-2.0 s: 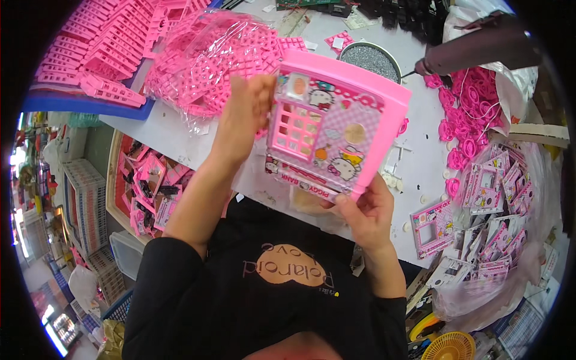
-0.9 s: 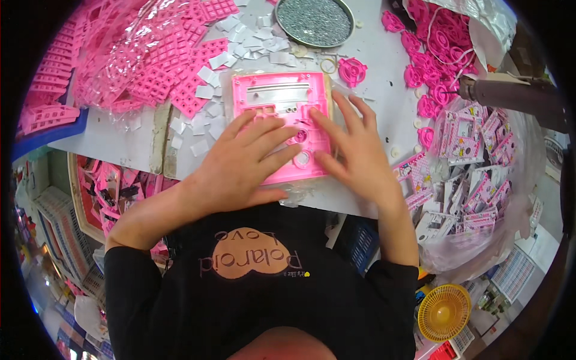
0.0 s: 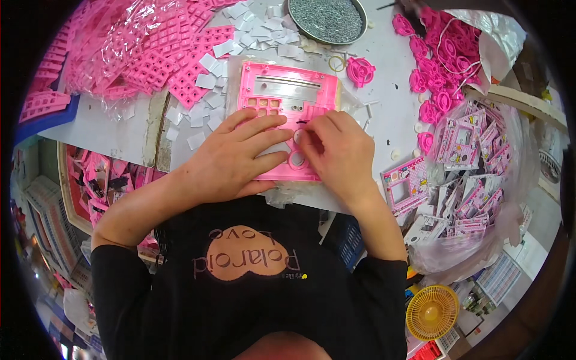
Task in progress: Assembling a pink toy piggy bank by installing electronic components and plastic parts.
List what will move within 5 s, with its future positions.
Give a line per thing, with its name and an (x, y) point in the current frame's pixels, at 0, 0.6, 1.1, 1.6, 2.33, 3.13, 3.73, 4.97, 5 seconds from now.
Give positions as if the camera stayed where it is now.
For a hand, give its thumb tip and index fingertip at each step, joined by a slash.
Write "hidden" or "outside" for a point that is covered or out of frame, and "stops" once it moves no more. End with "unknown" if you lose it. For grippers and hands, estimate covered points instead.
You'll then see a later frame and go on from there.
electric screwdriver: (412, 9) (412, 9) (514, 114) (476, 174) (431, 181) (476, 138) (481, 112) (496, 53) (496, 53)
pink keypad button sheet: hidden hidden hidden hidden hidden (199, 94) (207, 102) (260, 119) (259, 118)
left hand: (266, 184)/(283, 157) (304, 55)/(306, 40) (329, 22)/(325, 19) (315, 117)/(309, 113) (299, 148)/(295, 133) (193, 87)/(191, 68) (200, 113)/(203, 80) (204, 128)/(200, 79) (201, 125)/(196, 77)
right hand: (308, 135)/(313, 131) (305, 132)/(313, 132) (515, 98)/(524, 81) (451, 185)/(472, 105) (365, 166)/(379, 133) (441, 129)/(440, 79) (447, 83)/(452, 59) (270, 116)/(273, 86) (271, 121)/(273, 85)

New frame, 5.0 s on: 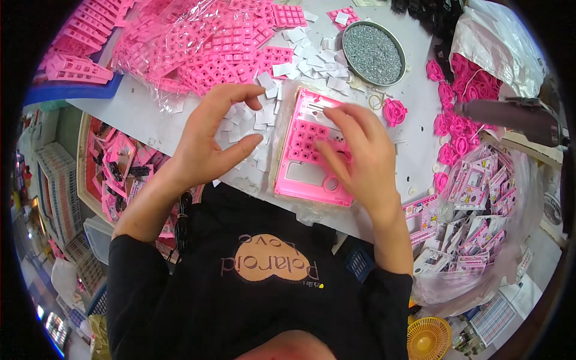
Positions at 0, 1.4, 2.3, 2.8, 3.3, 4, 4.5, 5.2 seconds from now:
pink keypad button sheet: (307, 141) hidden (315, 150) (315, 150) (315, 150) (315, 150) (315, 150) hidden
brown and green circuit board with wires: hidden outside (335, 114) (290, 116) (285, 115) (308, 195) (315, 207) (313, 143)
left hand: (254, 137)/(261, 92) outside (304, 138)/(327, 121) (280, 130)/(299, 110) (266, 125)/(308, 111) (293, 206)/(295, 195) (293, 230)/(306, 210) (260, 197)/(266, 168)

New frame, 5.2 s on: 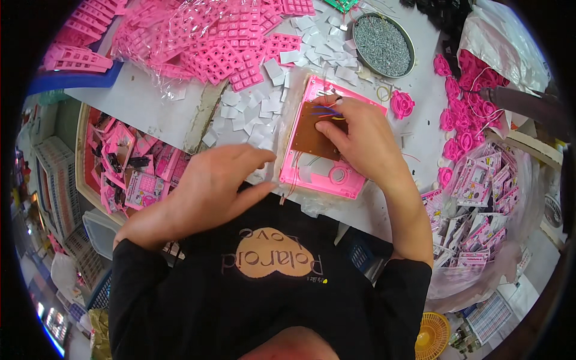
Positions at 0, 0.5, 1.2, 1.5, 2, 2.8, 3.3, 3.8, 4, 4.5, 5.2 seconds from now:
electric screwdriver: (527, 103) (527, 103) (527, 103) (527, 103) (521, 144) (472, 233) (473, 236) (448, 160) (443, 159) (466, 213) (440, 188)
left hand: (264, 188)/(271, 157) (291, 184)/(308, 147) (387, 47)/(385, 44) (379, 32)/(372, 25) (336, 159)/(336, 156) (330, 166)/(325, 160) (335, 172)/(327, 168) (309, 158)/(306, 153) (305, 160)/(306, 153) (323, 155)/(330, 150) (373, 44)/(371, 44)
right hand: (320, 128)/(318, 99) (316, 168)/(317, 138) (316, 172)/(317, 135) (358, 174)/(362, 139) (507, 131)/(500, 89) (449, 246)/(457, 209) (425, 238)/(445, 204) (374, 121)/(382, 116) (357, 128)/(371, 120) (432, 238)/(430, 186) (350, 179)/(365, 156)

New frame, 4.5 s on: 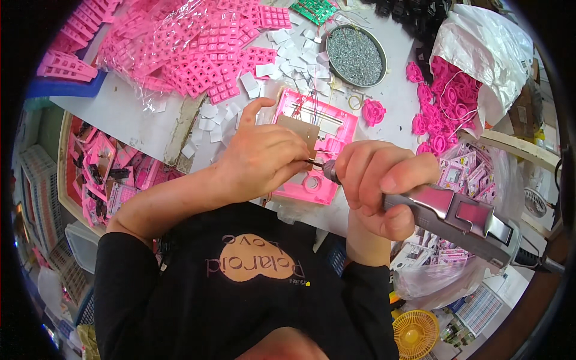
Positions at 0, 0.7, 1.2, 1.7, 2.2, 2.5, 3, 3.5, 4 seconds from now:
electric screwdriver: (434, 210) (408, 188) (380, 215) (417, 210) (403, 145) (392, 141) (448, 80) (503, 91) (503, 91)
left hand: (296, 164)/(303, 159) (345, 55)/(344, 55) (306, 108)/(300, 97) (279, 173)/(280, 164) (275, 187)/(275, 167) (270, 210)/(268, 186) (285, 194)/(287, 181) (271, 172)/(273, 163) (275, 163)/(275, 156)
right hand: (397, 233)/(392, 187) (319, 185)/(332, 163) (283, 197)/(299, 177) (347, 237)/(341, 189) (310, 127)/(313, 112) (272, 123)/(290, 114) (339, 95)/(396, 50) (283, 167)/(285, 155) (289, 161)/(294, 158)

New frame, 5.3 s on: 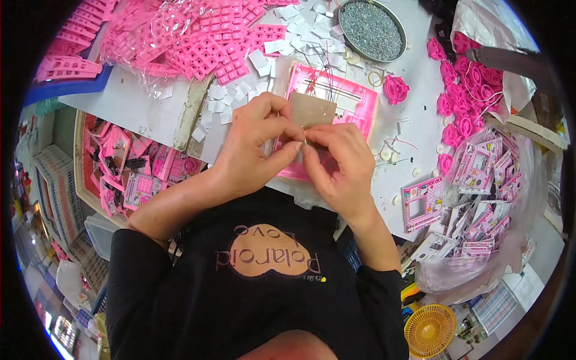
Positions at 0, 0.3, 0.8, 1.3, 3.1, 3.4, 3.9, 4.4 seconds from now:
left hand: (293, 145)/(295, 136) (285, 139)/(287, 133) (291, 142)/(300, 129) (289, 152)/(305, 144) (282, 177)/(296, 151) (279, 177)/(295, 151) (284, 180)/(302, 158) (312, 188)/(327, 177)
right hand: (306, 149)/(309, 137) (303, 156)/(307, 149) (301, 166)/(299, 155) (303, 165)/(304, 156) (344, 148)/(348, 138) (344, 167)/(349, 153) (347, 187)/(350, 182) (346, 194)/(345, 186)

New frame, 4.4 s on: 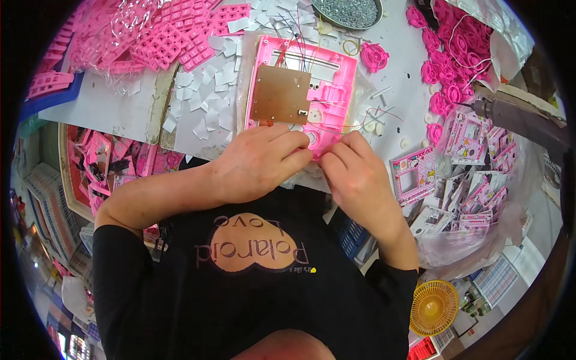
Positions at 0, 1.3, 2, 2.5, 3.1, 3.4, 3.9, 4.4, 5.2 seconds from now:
left hand: (292, 168)/(307, 155) (291, 44)/(286, 35) (282, 66)/(290, 55) (274, 81)/(282, 71) (285, 65)/(289, 58) (296, 68)/(295, 62) (303, 84)/(309, 82) (306, 66)/(299, 63) (304, 72)/(297, 67)
right hand: (330, 171)/(327, 163) (313, 64)/(316, 65) (317, 75)/(315, 64) (289, 13)/outside (329, 63)/(329, 56) (319, 110)/(321, 105) (320, 110)/(325, 107) (323, 87)/(329, 81) (329, 108)/(323, 91)

